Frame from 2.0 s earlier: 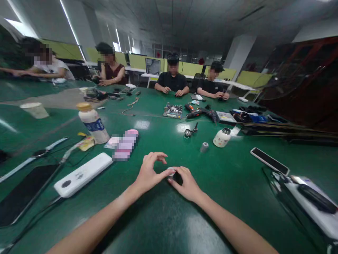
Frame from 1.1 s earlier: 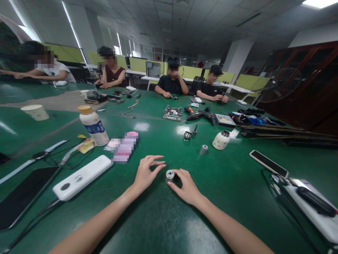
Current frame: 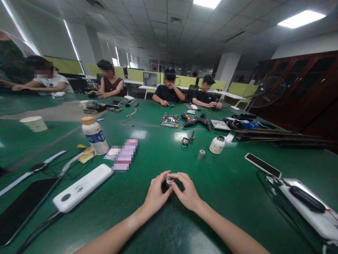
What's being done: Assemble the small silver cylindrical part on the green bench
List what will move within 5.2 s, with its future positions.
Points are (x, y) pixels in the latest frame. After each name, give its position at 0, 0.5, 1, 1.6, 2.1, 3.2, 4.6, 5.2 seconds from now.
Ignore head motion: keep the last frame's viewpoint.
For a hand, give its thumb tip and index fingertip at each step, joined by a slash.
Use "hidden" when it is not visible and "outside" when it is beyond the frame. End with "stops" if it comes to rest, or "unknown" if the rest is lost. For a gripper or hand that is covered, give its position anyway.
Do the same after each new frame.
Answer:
left hand: (172, 186)/(171, 173) (173, 188)/(173, 175) (174, 187)/(174, 177) stops
right hand: (173, 183)/(168, 178) (183, 166)/(184, 165) (184, 173)/(183, 171) (174, 181)/(173, 182) (175, 180)/(174, 182) (184, 171)/(184, 174) (173, 181)/(176, 184) (177, 175)/(179, 173)

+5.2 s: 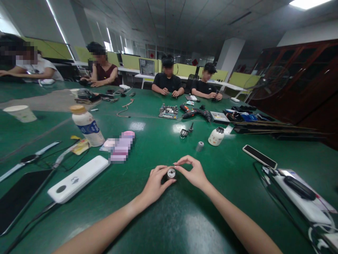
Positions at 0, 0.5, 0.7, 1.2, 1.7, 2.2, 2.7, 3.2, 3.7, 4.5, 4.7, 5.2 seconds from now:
small silver cylindrical part: (171, 174) (170, 172) (170, 172) (168, 177) (168, 183) (171, 169) (170, 167) stops
left hand: (174, 180)/(174, 168) (174, 178)/(174, 168) (174, 178)/(174, 167) (170, 179)/(172, 169) (172, 186)/(174, 175) (174, 176)/(172, 172) (175, 172)/(172, 171) (173, 171)/(173, 158) (163, 154)/(165, 151) (172, 161)/(173, 159) stops
right hand: (175, 167)/(177, 164) (182, 163)/(180, 163) (181, 164)/(179, 165) (172, 176)/(169, 175) (175, 181)/(170, 179) (174, 168)/(171, 172) (175, 164)/(173, 164) (178, 164)/(175, 155) (169, 172)/(166, 162) (166, 170)/(171, 165) stops

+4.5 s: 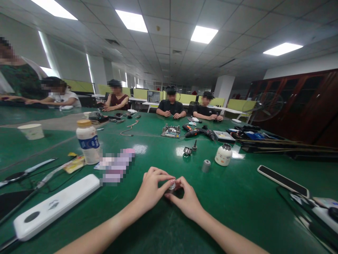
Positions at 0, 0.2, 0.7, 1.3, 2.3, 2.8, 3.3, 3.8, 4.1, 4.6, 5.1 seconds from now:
left hand: (174, 181)/(175, 180) (173, 182)/(176, 180) (172, 183)/(178, 178) (161, 177)/(162, 169) (172, 181)/(175, 171) (174, 185)/(177, 174) (160, 177)/(162, 168) (172, 180)/(175, 168) (173, 182)/(176, 171) (172, 177)/(173, 168) (162, 173)/(162, 165)

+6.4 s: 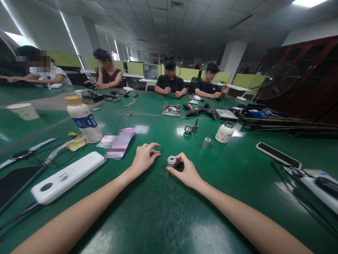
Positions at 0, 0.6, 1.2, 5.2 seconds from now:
left hand: (160, 153)/(161, 147) (173, 156)/(174, 149) (172, 157)/(175, 151) (175, 157)/(175, 150)

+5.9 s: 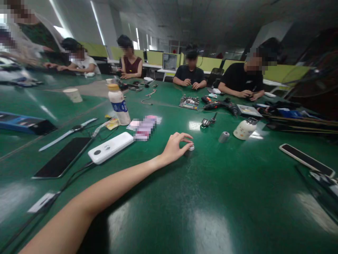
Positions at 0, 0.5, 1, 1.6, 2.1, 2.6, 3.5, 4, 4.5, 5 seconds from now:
left hand: (192, 144)/(192, 139) (190, 145)/(189, 141) (190, 146)/(191, 141) (189, 146)/(190, 145) (188, 146)/(190, 144) (189, 146)/(191, 146) (180, 138)/(181, 136) (184, 138)/(186, 136) (188, 144)/(190, 143) (188, 146)/(192, 144)

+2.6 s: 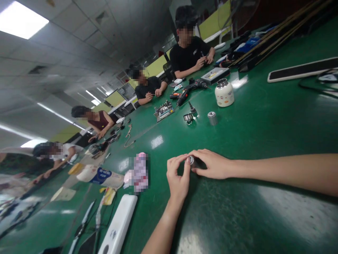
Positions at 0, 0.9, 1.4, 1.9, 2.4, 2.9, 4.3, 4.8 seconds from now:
left hand: (189, 161)/(191, 157) (176, 156)/(176, 154) (178, 157)/(178, 153) (186, 159)/(187, 156) (188, 160)/(190, 154) (181, 161)/(181, 159) (189, 159)/(189, 157) (180, 160)/(180, 159)

